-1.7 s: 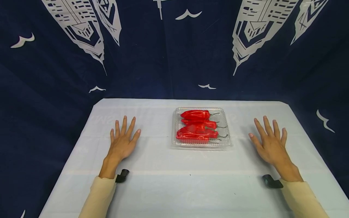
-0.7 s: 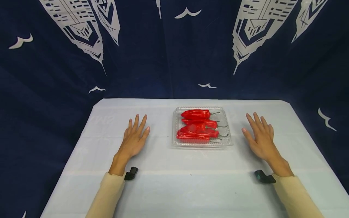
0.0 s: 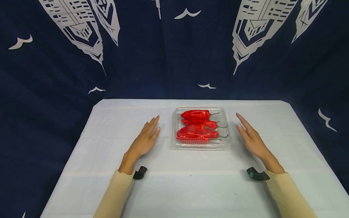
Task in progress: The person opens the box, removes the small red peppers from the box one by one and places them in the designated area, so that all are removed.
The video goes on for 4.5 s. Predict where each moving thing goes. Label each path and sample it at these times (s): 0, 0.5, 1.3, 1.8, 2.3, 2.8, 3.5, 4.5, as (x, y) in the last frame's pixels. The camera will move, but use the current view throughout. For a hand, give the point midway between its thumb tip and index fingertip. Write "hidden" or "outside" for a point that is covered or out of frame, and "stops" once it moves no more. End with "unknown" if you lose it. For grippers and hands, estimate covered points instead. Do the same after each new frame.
left hand: (163, 122) (168, 123) (175, 126) (177, 126) (177, 128) (177, 131) (178, 136) (180, 139)
right hand: (241, 119) (236, 119) (229, 122) stops

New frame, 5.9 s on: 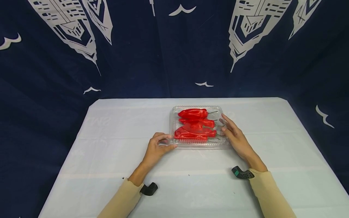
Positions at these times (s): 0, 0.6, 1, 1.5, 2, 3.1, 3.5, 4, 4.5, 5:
right hand: (226, 121) (226, 122) (226, 121) (226, 121) (230, 120) (231, 124) (230, 125) (230, 128) stops

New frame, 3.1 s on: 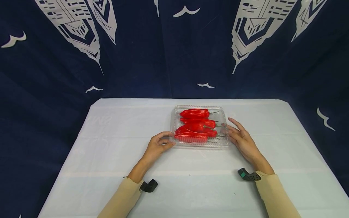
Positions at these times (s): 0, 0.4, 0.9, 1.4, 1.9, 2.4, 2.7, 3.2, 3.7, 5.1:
right hand: (232, 125) (232, 126) (231, 129) (231, 129) (231, 129) (231, 132) (231, 137) (230, 139) stops

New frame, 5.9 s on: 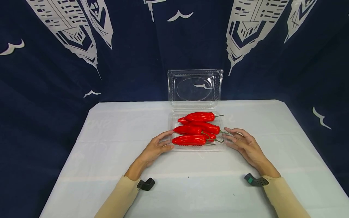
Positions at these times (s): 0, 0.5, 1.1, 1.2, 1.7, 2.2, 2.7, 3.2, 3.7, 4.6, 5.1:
left hand: (178, 139) (178, 139) (178, 140) (178, 140) (178, 139) (177, 139) (174, 132) (183, 131) (192, 136) (198, 141) (199, 140)
right hand: (235, 136) (235, 123) (227, 121) (225, 122) (224, 125) stops

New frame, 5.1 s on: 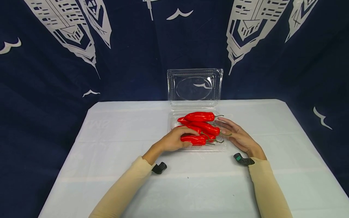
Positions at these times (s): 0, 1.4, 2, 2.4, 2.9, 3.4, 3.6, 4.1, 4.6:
small red pepper: (190, 140) (177, 129) (163, 123) (155, 125) (150, 127) (153, 130) stops
left hand: (199, 140) (185, 130) (171, 121) (164, 120) (158, 121) stops

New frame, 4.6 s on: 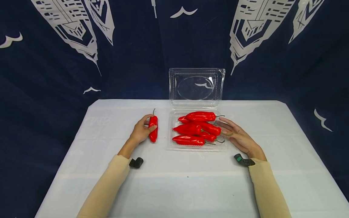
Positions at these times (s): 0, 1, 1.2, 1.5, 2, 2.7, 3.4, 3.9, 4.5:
left hand: (159, 121) (161, 122) (161, 123) (161, 123) (163, 123) (160, 120) (163, 116) (172, 112) (184, 115)

